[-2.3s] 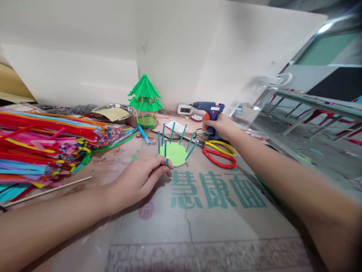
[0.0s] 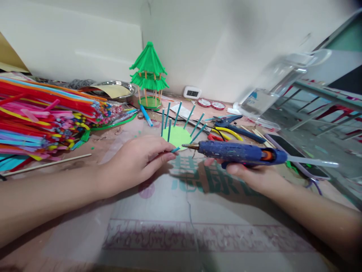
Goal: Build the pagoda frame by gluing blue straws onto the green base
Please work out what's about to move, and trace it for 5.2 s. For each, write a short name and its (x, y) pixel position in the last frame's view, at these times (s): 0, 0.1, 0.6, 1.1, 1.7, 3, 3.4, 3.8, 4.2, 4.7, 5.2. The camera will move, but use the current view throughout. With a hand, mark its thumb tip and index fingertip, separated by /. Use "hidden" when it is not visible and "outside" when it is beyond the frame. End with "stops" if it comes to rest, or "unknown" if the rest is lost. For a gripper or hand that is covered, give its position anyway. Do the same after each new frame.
blue hot glue gun: (238, 153) (237, 154) (236, 153) (236, 154) (237, 154) (244, 149) (275, 87) (208, 86) (198, 99) stops
left hand: (173, 155)/(174, 157) (173, 155)/(174, 157) (173, 154)/(173, 157) (173, 156)/(173, 158) (173, 155)/(173, 156) (172, 152)/(171, 159) (171, 152)/(170, 161) (170, 150)/(175, 152) (170, 150)/(171, 157) (181, 152)/(173, 167) (189, 160)/(178, 170)
right hand: (221, 170)/(210, 167) (221, 169)/(210, 166) (220, 169)/(220, 170) (219, 169)/(214, 164) (221, 170)/(216, 163) (236, 158)/(222, 163) (260, 92)/(250, 98) (203, 95)/(205, 95) (199, 107)/(201, 106) (232, 126)/(229, 128) (189, 165)/(174, 154)

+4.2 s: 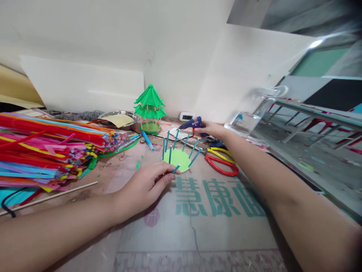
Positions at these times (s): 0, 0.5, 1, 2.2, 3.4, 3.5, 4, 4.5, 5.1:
short blue straw: (175, 170) (177, 174) (180, 179) (194, 168) (192, 169) stops
green base with upright blue straws: (177, 160) (177, 160) (177, 160) (177, 170) stops
left hand: (172, 175)/(174, 181) (183, 177)/(176, 191) (190, 184)/(180, 194) (175, 181)/(171, 181) (173, 184)/(167, 186) (173, 184)/(166, 187) (173, 183)/(169, 184) stops
right hand: (194, 130)/(196, 129) (222, 152)/(220, 154) (190, 188)/(176, 179) (191, 169)/(197, 175) (189, 170)/(193, 175) stops

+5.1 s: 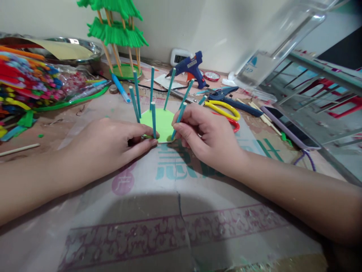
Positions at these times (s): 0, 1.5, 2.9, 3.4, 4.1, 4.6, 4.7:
short blue straw: (178, 122) (174, 119) (176, 123) (176, 123) (157, 118) (156, 113) (156, 114)
green base with upright blue straws: (158, 125) (161, 121) (159, 122) (159, 123) (156, 117) (158, 114) (158, 114)
left hand: (154, 143)/(152, 144) (151, 136)/(144, 143) (152, 136)/(150, 142) (152, 138)/(147, 145) (141, 122)/(140, 130) (142, 123)/(139, 127) (141, 122)/(138, 126)
right hand: (175, 124)/(179, 132) (191, 119)/(168, 97) (171, 130)/(169, 130) (171, 130)/(173, 137) (199, 102)/(199, 100) (181, 114)/(177, 112) (184, 111)/(179, 108)

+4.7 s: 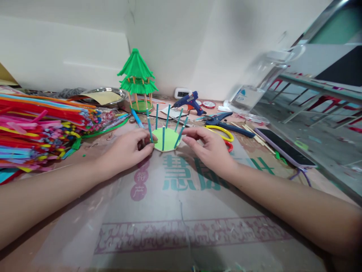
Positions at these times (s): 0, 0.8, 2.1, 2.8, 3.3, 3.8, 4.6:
right hand: (183, 137)/(180, 135) (209, 125)/(209, 127) (192, 124)/(195, 129) (200, 126)/(196, 126) (181, 148)/(179, 141) (174, 152)/(174, 150) (175, 151)/(177, 152)

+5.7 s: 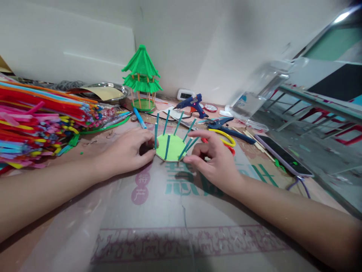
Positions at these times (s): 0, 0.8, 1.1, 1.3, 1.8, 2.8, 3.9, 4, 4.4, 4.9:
long blue straw: hidden hidden hidden hidden (268, 80) (175, 174) (209, 168) (212, 168) stops
left hand: (154, 151)/(154, 149) (155, 145)/(155, 143) (156, 145)/(154, 144) (156, 145)/(154, 144) (156, 145)/(152, 144) (171, 172)/(174, 172) (163, 155)/(159, 156) (163, 155)/(159, 154) (164, 157)/(165, 152) (165, 161)/(167, 156)
right hand: (182, 157)/(187, 138) (207, 125)/(203, 126) (206, 118)/(203, 120) (201, 123)/(202, 122) (271, 36)/(271, 32) (181, 175)/(174, 171) unknown

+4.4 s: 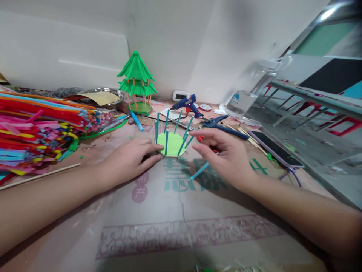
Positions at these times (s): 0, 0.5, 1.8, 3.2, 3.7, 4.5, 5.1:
left hand: (162, 157)/(162, 152) (162, 161)/(164, 156) (162, 154)/(164, 153) (163, 156)/(162, 156) (163, 156)/(162, 154) (159, 152)/(158, 146) (156, 142)/(151, 145)
right hand: (194, 145)/(189, 136) (182, 153)/(181, 149) (191, 135)/(193, 134) (176, 157)/(177, 158) (177, 156)/(178, 154) (194, 154)/(192, 130) (186, 146)/(190, 150)

